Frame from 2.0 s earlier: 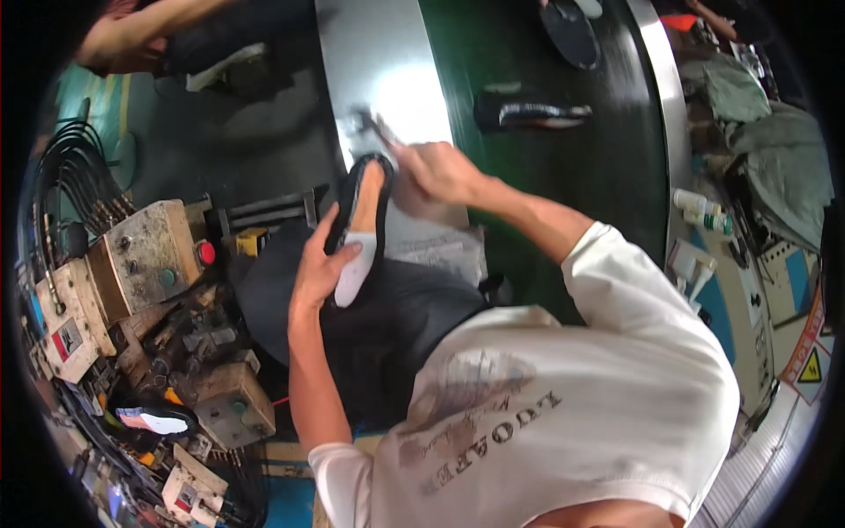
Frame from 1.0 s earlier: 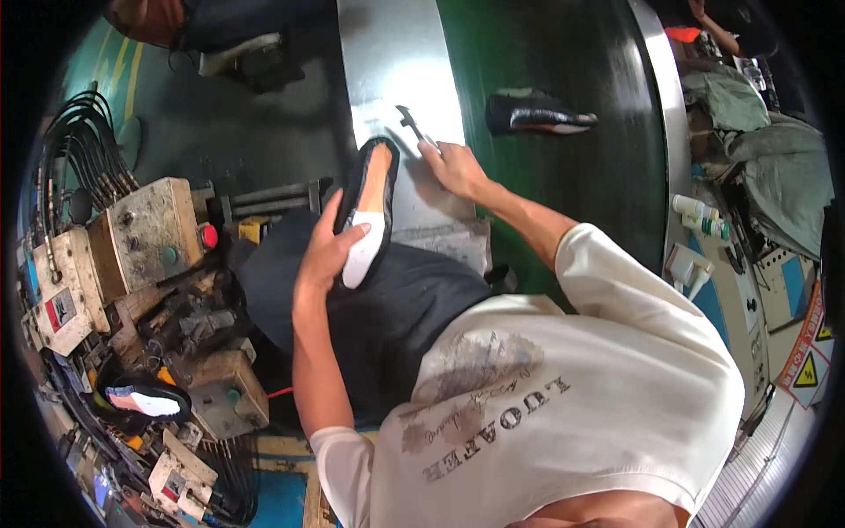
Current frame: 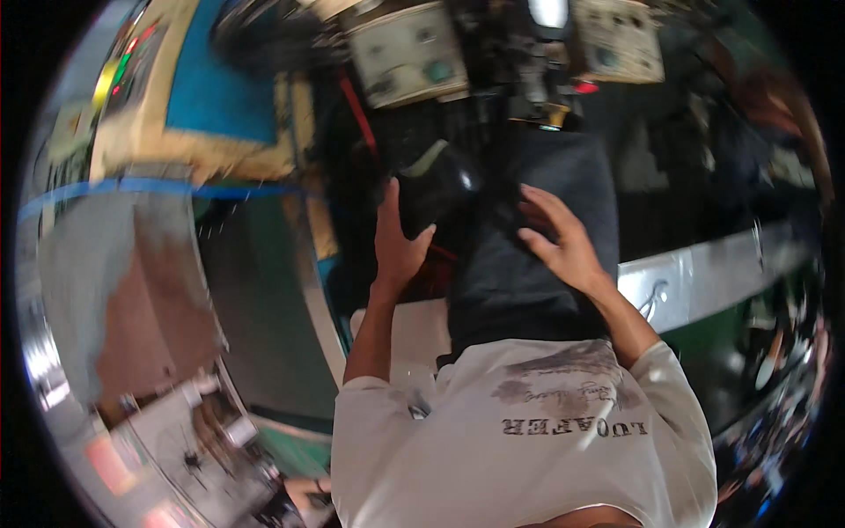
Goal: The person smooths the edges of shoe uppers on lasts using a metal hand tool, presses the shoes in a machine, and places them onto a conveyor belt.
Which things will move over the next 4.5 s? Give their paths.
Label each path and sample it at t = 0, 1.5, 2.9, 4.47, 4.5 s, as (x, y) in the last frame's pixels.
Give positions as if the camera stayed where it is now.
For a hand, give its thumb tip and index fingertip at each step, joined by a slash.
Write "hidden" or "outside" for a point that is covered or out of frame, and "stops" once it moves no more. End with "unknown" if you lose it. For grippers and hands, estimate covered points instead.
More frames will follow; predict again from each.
black shoe on a last: hidden (644, 377) (639, 261) (638, 229) (639, 230)
left hand: (430, 228)/(391, 181) (386, 205)/(383, 194) (554, 138)/(562, 120) (564, 119)/(551, 121) (563, 119)/(551, 122)
right hand: (526, 236)/(524, 192) (633, 408)/(665, 405) (581, 254)/(601, 209) (564, 261)/(569, 218) (564, 261)/(569, 218)

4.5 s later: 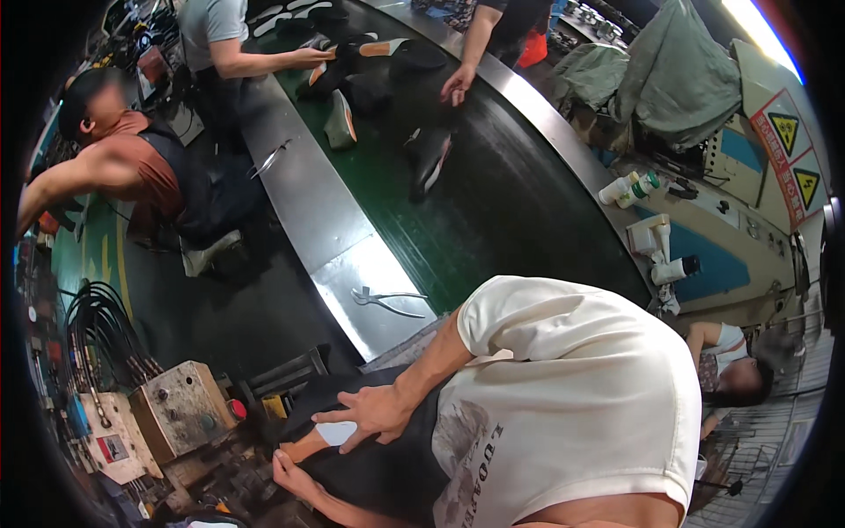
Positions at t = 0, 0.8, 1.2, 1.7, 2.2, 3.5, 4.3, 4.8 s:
black shoe on a last: outside outside outside outside outside outside (347, 523) (356, 488)
black shoe on a last: (323, 434) (295, 438) (203, 503) outside outside hidden outside outside
left hand: (276, 452)/(284, 453) (284, 508)/(282, 504) outside/(202, 521) outside outside (336, 521)/outside (397, 502)/outside (381, 484)/(346, 502)
right hand: (384, 438)/(349, 454) (369, 430)/(327, 437) (274, 482)/(234, 501) (234, 522)/outside outside outside/(244, 516) (321, 520)/(298, 510) (386, 301)/(377, 272)

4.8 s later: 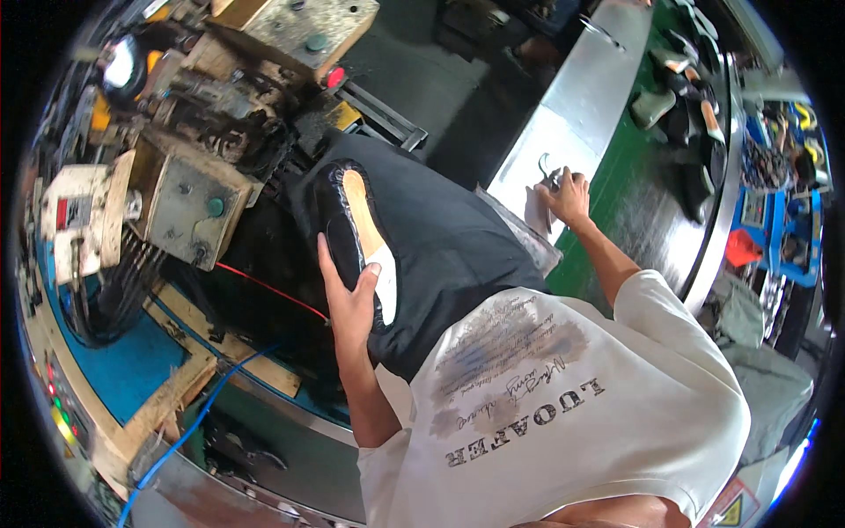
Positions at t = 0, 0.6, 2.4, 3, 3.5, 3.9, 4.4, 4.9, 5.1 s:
metal lasting pliers: (551, 176) (439, 164) (394, 120) (373, 146) (368, 170) (402, 177) (489, 119) (362, 162) (349, 162)
black shoe on a last: (359, 242) (375, 231) (385, 231) (383, 237) (382, 235) (304, 354) (253, 428) hidden hidden
left hand: (370, 268)/(317, 237) (376, 196)/(348, 161) (368, 175)/(357, 164) (379, 203)/(342, 181) (402, 250)/(355, 230) (321, 370)/(292, 365) (288, 431)/(265, 424) (265, 385)/(255, 380) (201, 273)/(190, 264)
right hand: (539, 189)/(561, 171) (446, 188)/(455, 200) (413, 165)/(424, 159) (396, 172)/(397, 159) (421, 171)/(413, 152) (440, 178)/(433, 169) (507, 136)/(509, 135) (377, 186)/(385, 177) (371, 197)/(377, 181)

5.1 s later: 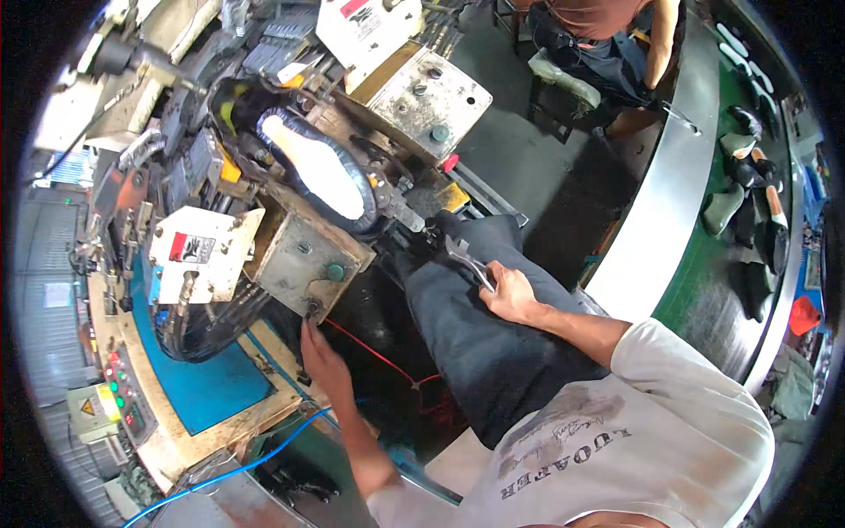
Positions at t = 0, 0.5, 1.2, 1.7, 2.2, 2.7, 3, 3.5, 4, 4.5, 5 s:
metal lasting pliers: (470, 263) (517, 243) (522, 283) (474, 228) (518, 255) (583, 224) (623, 234) (621, 274) (631, 265) stops
black shoe on a last: (314, 166) (321, 202) (486, 306) (489, 308) (420, 377) (321, 476) (338, 478) hidden hidden hidden hidden
black shoe on a green last: (754, 288) (754, 288) (754, 288) (754, 288) (754, 288) (754, 288) (754, 288) (754, 288) (754, 288) (754, 288) (751, 310)
dark matte shoe on a last: (743, 222) (743, 222) (743, 222) (743, 222) (743, 222) (743, 222) (743, 222) (743, 222) (765, 236) (744, 222) (744, 222)
left hand: (316, 336)/(303, 324) (349, 211)/(295, 184) (507, 328)/(464, 297) (507, 330)/(464, 298) (430, 404)/(392, 389) (355, 482)/(325, 472) (351, 469)/(333, 465) (371, 390)/(366, 382) (362, 381)/(360, 374) (400, 297)/(398, 294) (375, 332)/(378, 329)
right hand: (483, 291)/(488, 276) (517, 272)/(518, 260) (549, 289)/(547, 270) (505, 250)/(502, 229) (549, 263)/(541, 251) (602, 227)/(605, 227) (629, 237)/(639, 243) (621, 273)/(628, 264) (727, 247)/(737, 254) (694, 278)/(704, 270) (750, 306)/(759, 297)

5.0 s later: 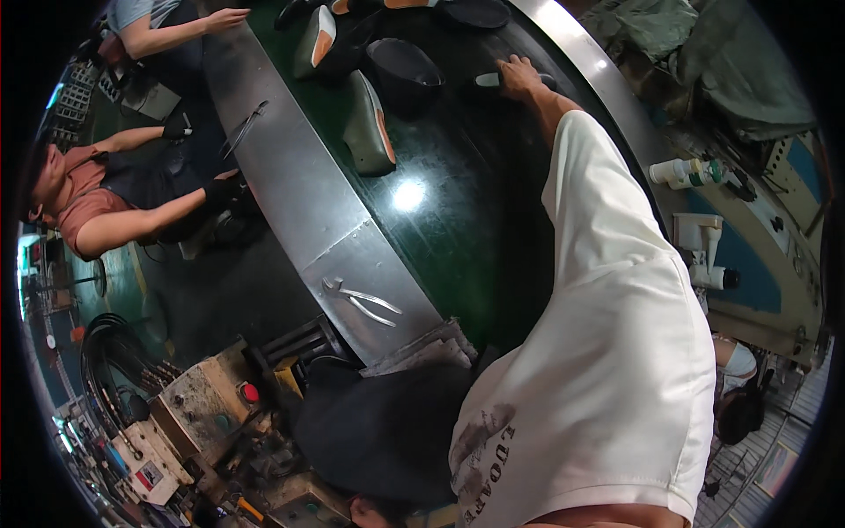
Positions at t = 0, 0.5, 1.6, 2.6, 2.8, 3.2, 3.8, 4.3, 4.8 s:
black shoe on a green last: (504, 84) (486, 156) (350, 471) (360, 476) (354, 482) (343, 505) (340, 498) (337, 465) (346, 452)
left hand: (360, 503)/(359, 498) (318, 462)/(315, 453) (303, 476)/(299, 470) (322, 482)/(307, 470) (336, 500)/(313, 494) (364, 524)/(315, 525) (346, 520)/(309, 517) (352, 474)/(336, 464) (361, 464)/(342, 454)
right hand: (500, 82)/(495, 61) (485, 155)/(486, 150) (316, 468)/(308, 453) (328, 483)/(306, 460) (372, 485)/(337, 449) (372, 463)/(316, 481) (368, 470)/(314, 476) (332, 459)/(326, 440) (332, 441)/(336, 432)

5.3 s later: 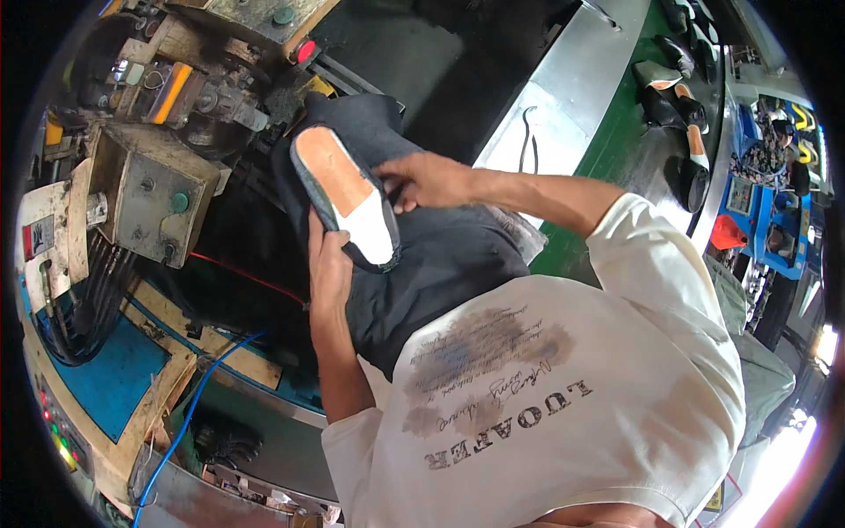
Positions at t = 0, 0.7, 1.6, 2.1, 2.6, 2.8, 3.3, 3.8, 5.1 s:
metal lasting pliers: (528, 139) (530, 138) (347, 173) (364, 159) (375, 126) (353, 159) (367, 202) (379, 172) (401, 151)
black shoe on a green last: (343, 195) (355, 182) (346, 196) (347, 193) (349, 191) (347, 196) (343, 193) (347, 191) (353, 206)
left hand: (344, 232)/(332, 191) (365, 181)/(320, 176) (352, 194)/(304, 193) (354, 192)/(298, 190) (331, 173)/(304, 184) (345, 177)/(311, 184) (374, 216)/(307, 206) (348, 213)/(319, 202) (330, 153)/(305, 134)
right hand: (406, 194)/(377, 172) (529, 145)/(526, 144) (374, 175)/(385, 153) (386, 169)/(411, 155) (393, 142)/(405, 134) (371, 170)/(387, 161) (394, 207)/(411, 187) (404, 180)/(417, 165) (415, 166)/(433, 173)

